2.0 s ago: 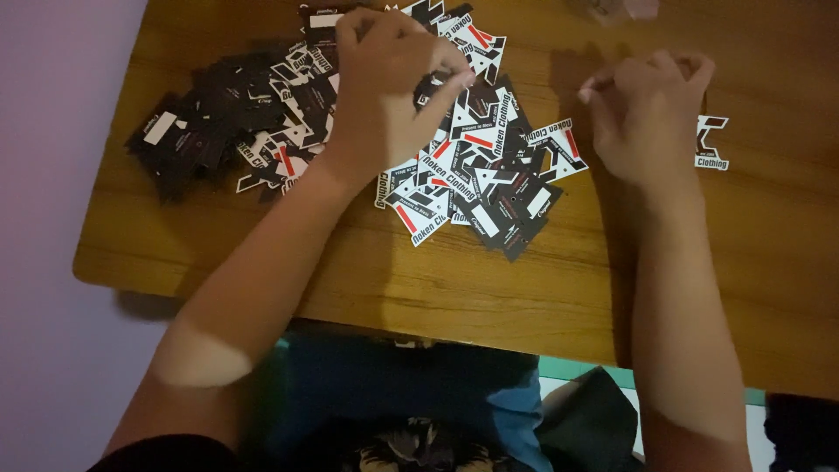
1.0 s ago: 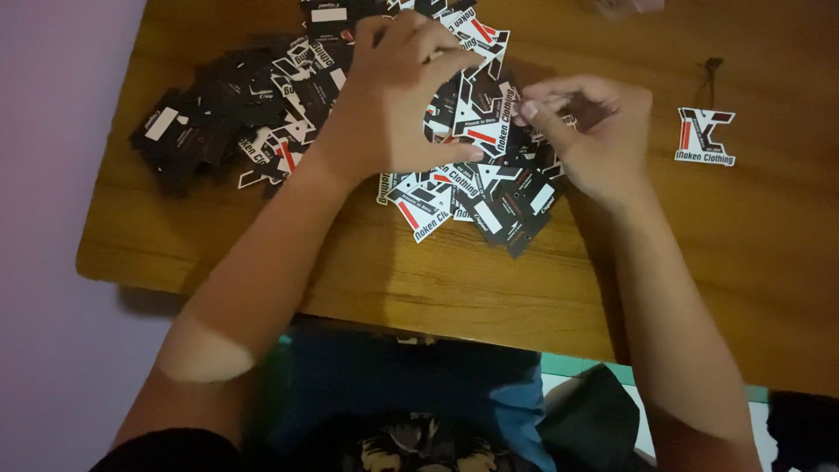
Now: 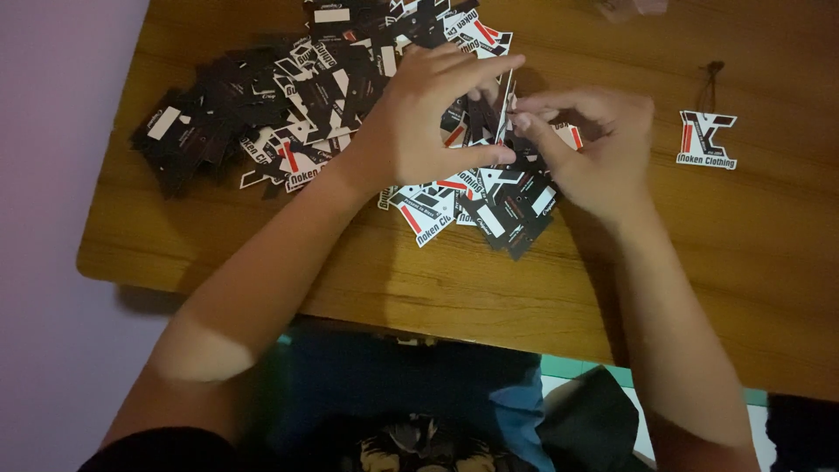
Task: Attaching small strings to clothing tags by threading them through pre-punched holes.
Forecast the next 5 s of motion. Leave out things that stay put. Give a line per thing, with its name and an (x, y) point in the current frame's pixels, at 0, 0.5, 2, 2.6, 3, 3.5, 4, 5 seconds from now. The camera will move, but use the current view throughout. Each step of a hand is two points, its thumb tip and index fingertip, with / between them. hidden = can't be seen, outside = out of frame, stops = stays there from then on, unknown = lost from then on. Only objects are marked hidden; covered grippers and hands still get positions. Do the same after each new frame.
Noken Clothing tag with black back: (502, 108) (500, 100) (521, 91) (519, 99) (500, 112) (465, 79) (460, 64) (521, 83)
thin black string: (516, 110) (522, 104) (517, 106) (513, 102) (516, 101) (529, 73) (538, 64) (552, 89)
left hand: (516, 161)/(522, 62) (491, 109)/(503, 55) (517, 129)/(521, 102) (497, 105)/(502, 107) (484, 99)/(493, 103) (452, 54)/(459, 63) (437, 41)/(443, 52) (431, 24)/(433, 21)
right hand: (514, 112)/(519, 105) (526, 104)/(530, 99) (525, 104)/(532, 106) (513, 107)/(527, 104) (522, 108)/(548, 91) (580, 84)/(603, 74) (611, 78)/(641, 63) (571, 100)/(596, 71)

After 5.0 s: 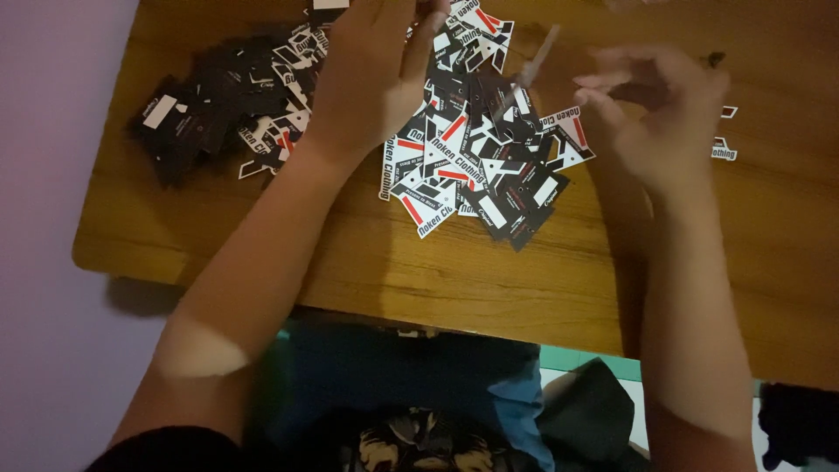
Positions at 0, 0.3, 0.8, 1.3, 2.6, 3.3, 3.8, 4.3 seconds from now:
Noken Clothing tag with black back: (527, 73) (574, 88) (591, 83) (542, 69) (534, 68) (533, 69) (523, 83) (535, 94)
thin black string: (557, 80) (601, 82) (613, 65) (581, 55) (571, 59) (593, 86) (574, 87) (543, 89)
left hand: (436, 12)/(438, 9) (438, 13)/(444, 8) (443, 42)/(446, 47) (447, 37)/(449, 45) (433, 33)/(439, 46) (443, 34)/(446, 49) (474, 61)/(478, 63) (510, 95)/(513, 90)
right hand: (574, 92)/(600, 63) (592, 81)/(617, 58) (643, 61)/(631, 65) (621, 49)/(626, 66) (622, 60)/(613, 64) (622, 53)/(624, 60) (590, 83)/(595, 80) (544, 102)/(554, 80)

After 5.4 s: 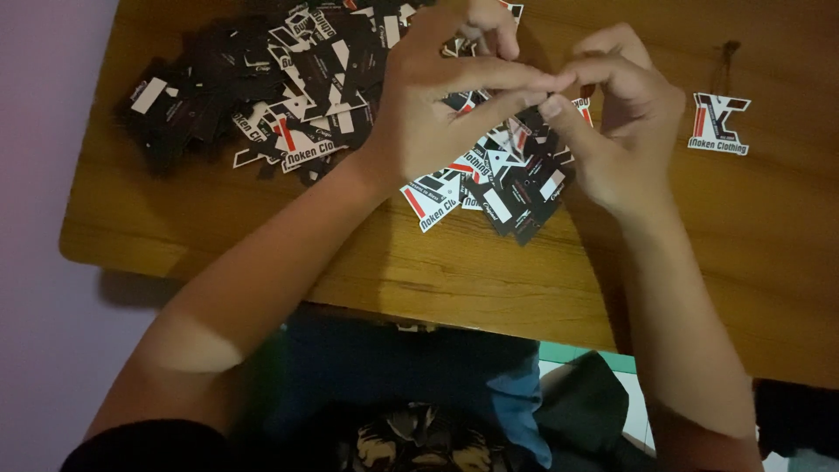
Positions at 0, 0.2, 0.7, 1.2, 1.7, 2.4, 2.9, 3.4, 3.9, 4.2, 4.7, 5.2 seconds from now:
Noken Clothing tag with black back: (537, 115) (535, 117) (541, 105) (570, 110) (534, 130) (540, 147) (550, 137) (678, 106) (746, 116) (781, 125) (754, 118) (737, 120)
thin black string: (554, 89) (550, 89) (612, 64) (628, 55) (611, 74) (599, 72) (599, 73) (735, 68) (823, 84) outside (819, 64) (791, 59)
left hand: (550, 87)/(557, 79) (543, 89)/(535, 40) (535, 108)/(528, 94) (512, 106)/(527, 89) (550, 141)/(555, 91) (557, 133)/(556, 118) (548, 141)/(551, 116) (532, 118)/(541, 73) (652, 152)/(692, 99) (777, 134)/(763, 130) (749, 130)/(750, 92) (726, 126)/(729, 80)
right hand: (537, 91)/(551, 85) (547, 86)/(550, 87) (638, 42)/(646, 43) (643, 44)/(640, 46) (626, 66)/(625, 60) (623, 40)/(624, 44) (627, 32)/(627, 43) (740, 66)/(757, 62) outside outside outside (806, 35)/(804, 35)

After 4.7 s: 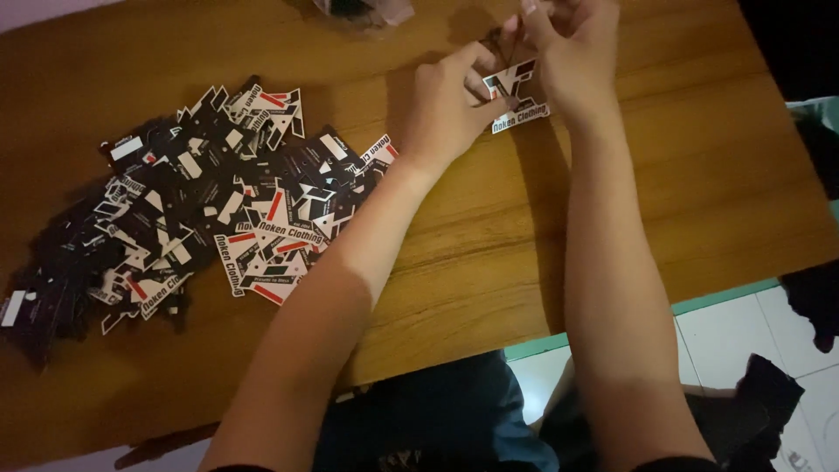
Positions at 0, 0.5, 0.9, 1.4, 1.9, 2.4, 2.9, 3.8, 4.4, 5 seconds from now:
thin black string: (519, 39) (507, 41) (505, 41) (506, 41) (504, 44) (506, 47) (497, 53) (497, 53) (496, 52) (498, 43)
left hand: (518, 105)/(496, 77) (514, 103)/(491, 69) (507, 101)/(481, 84) (528, 130)/(484, 86) (515, 122)/(488, 78) (517, 124)/(490, 77) (522, 124)/(490, 74) (522, 122)/(494, 72) (507, 123)/(494, 80) (509, 123)/(488, 93)
right hand: outside/(534, 13) (516, 14)/(513, 15) (516, 13)/(511, 16) (515, 9)/(516, 17) (514, 16)/(513, 24) (512, 17)/(519, 27) (543, 64)/(537, 60) (538, 52)/(528, 40) (510, 53)/(513, 63) (510, 24)/(520, 43)

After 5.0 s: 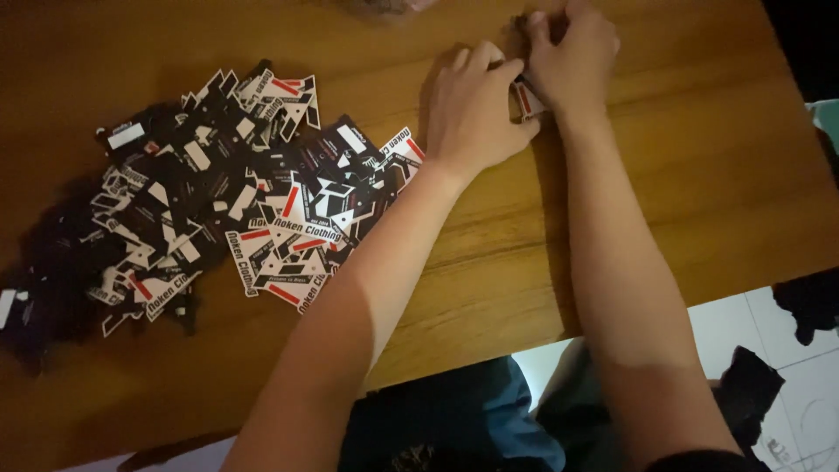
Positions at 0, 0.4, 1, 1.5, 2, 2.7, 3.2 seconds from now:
left hand: (538, 119)/(517, 86) (549, 119)/(525, 67) (544, 119)/(522, 69) (537, 118)/(522, 73) (536, 118)/(522, 68) (533, 119)/(522, 84) (548, 119)/(520, 75)
right hand: (540, 13)/(548, 34) (573, 44)/(543, 22) (524, 40)/(527, 38) (535, 32)/(537, 43) (527, 24)/(528, 35) (527, 19)/(535, 34) (559, 36)/(535, 25)

